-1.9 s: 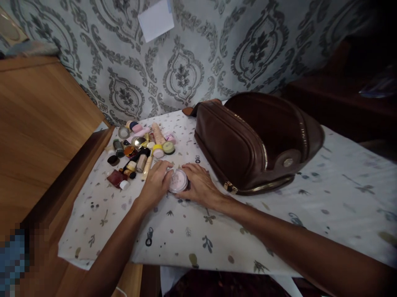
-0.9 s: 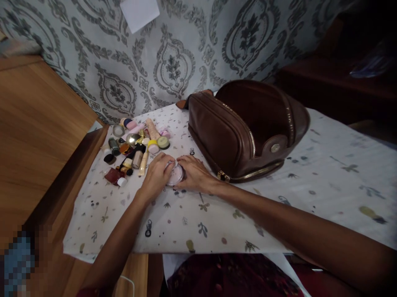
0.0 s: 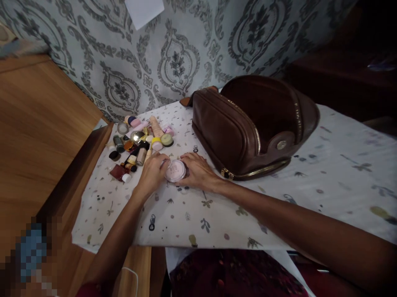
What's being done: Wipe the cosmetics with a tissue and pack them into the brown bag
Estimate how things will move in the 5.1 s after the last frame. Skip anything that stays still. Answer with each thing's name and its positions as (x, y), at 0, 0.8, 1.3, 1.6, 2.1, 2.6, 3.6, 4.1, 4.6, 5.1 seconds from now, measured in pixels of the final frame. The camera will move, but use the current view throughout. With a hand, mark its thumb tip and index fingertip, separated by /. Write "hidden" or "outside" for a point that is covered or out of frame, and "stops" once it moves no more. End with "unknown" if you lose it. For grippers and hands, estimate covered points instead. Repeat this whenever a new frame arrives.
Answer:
white tissue: (167, 166) (164, 173) (170, 178) (176, 178) hidden hidden hidden (179, 164) (169, 181) (156, 175)
left hand: (168, 160)/(171, 163) (163, 171)/(166, 171) (168, 179)/(172, 178) (175, 180)/(179, 179) (186, 170)/(188, 174) (182, 162)/(185, 166) (174, 169)/(177, 173) (179, 166)/(182, 169) (169, 179)/(171, 181) (156, 173)/(157, 173)
right hand: (176, 182)/(177, 165) (176, 183)/(177, 164) (177, 184)/(178, 165) (178, 183)/(178, 166) (179, 179)/(179, 166) (177, 183)/(179, 165) (175, 184)/(179, 166) (176, 183)/(179, 167) (175, 187)/(175, 160) (169, 177)/(169, 158)

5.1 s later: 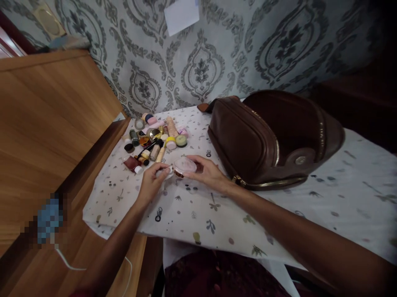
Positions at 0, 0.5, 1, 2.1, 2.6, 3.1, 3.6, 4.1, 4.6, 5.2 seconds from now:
white tissue: (169, 171) (171, 168) (171, 170) (172, 169) (174, 169) (174, 169) (179, 168) (174, 168) (184, 170) (185, 171)
left hand: (170, 169)/(170, 169) (171, 165)/(172, 165) (171, 165)/(169, 166) (172, 163)/(173, 167) (172, 164)/(174, 167) (173, 163)/(175, 167) (178, 167)/(180, 171) (173, 163)/(175, 167) (182, 168)/(183, 173) (182, 168)/(184, 173)
right hand: (182, 175)/(183, 157) (185, 168)/(180, 165) (186, 173)/(189, 170) (185, 176)/(181, 160) (183, 174)/(180, 165) (185, 178)/(186, 171) (182, 177)/(178, 163) (185, 178)/(185, 173) (181, 178)/(181, 169) (182, 177)/(182, 174)

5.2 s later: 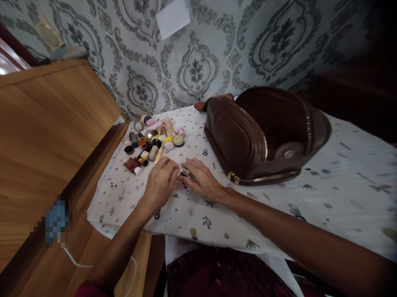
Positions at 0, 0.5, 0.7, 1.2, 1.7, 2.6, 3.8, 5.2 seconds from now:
round pink cosmetic jar: (184, 172) (184, 173) (186, 173) (182, 173) (179, 170) (180, 163) (179, 169) (180, 169)
white tissue: (180, 169) (176, 168) (181, 170) (177, 168) (176, 167) hidden (163, 170) (167, 173)
left hand: (177, 167)/(179, 172) (174, 165)/(176, 169) (179, 167)/(181, 172) (174, 164)/(177, 168) (173, 166)/(181, 165) (182, 183)/(187, 179) (166, 168)/(165, 167) (168, 174)/(172, 175)
right hand: (178, 176)/(178, 172) (179, 174)/(182, 175) (180, 176)/(179, 171) (177, 178)/(182, 178) (185, 176)/(172, 156) (178, 162)/(179, 158) (179, 179)/(176, 160) (179, 179)/(176, 160)

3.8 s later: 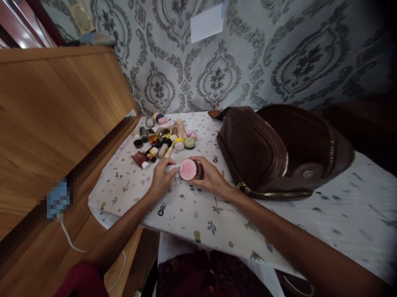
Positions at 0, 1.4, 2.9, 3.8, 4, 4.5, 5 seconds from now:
round pink cosmetic jar: (190, 170) (192, 170) (192, 172) (312, 96) (284, 117) hidden hidden
white tissue: (173, 168) (178, 172) (188, 164) (174, 169) stops
left hand: (177, 167)/(175, 166) (179, 173)/(183, 174) (187, 163)/(190, 165) (177, 169)/(174, 167) stops
right hand: (188, 179)/(188, 161) (188, 180)/(188, 161) (188, 180)/(187, 162) (294, 117)/(286, 89) (281, 130)/(272, 115) (260, 123)/(257, 120) (263, 132)/(263, 127)

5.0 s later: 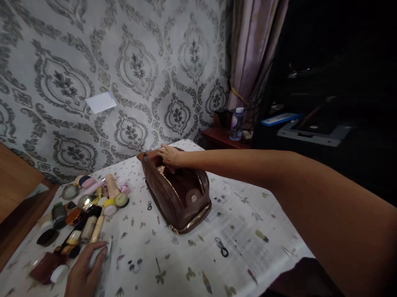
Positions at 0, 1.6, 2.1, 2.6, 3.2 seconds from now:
left hand: (105, 250)/(104, 244) (106, 251)/(105, 245) (106, 249)/(107, 244) (106, 248)/(112, 241) (100, 243)/(103, 241)

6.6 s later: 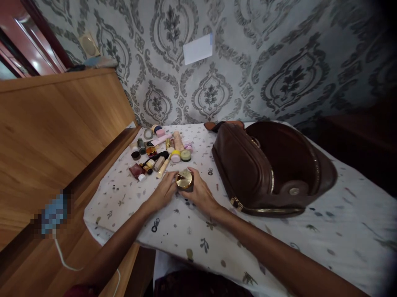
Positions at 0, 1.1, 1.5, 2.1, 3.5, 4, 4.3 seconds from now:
white tissue: hidden (180, 177) (172, 176) (172, 178) (165, 182) (162, 184) (160, 184)
dark jar with gold lid: (185, 180) (181, 187) (180, 189) (180, 187) (178, 191) (178, 189) (177, 193)
left hand: (177, 180)/(180, 171) (177, 175)/(183, 176) (183, 176)/(179, 179) (175, 183)/(182, 174) (167, 190)/(171, 179) (166, 187)/(166, 187) (165, 191)/(160, 192)
right hand: (180, 191)/(186, 168) (179, 193)/(181, 184) (179, 193)/(177, 183) (177, 193)/(176, 179) (176, 198)/(173, 179) (178, 196)/(176, 182) (177, 201)/(172, 184)

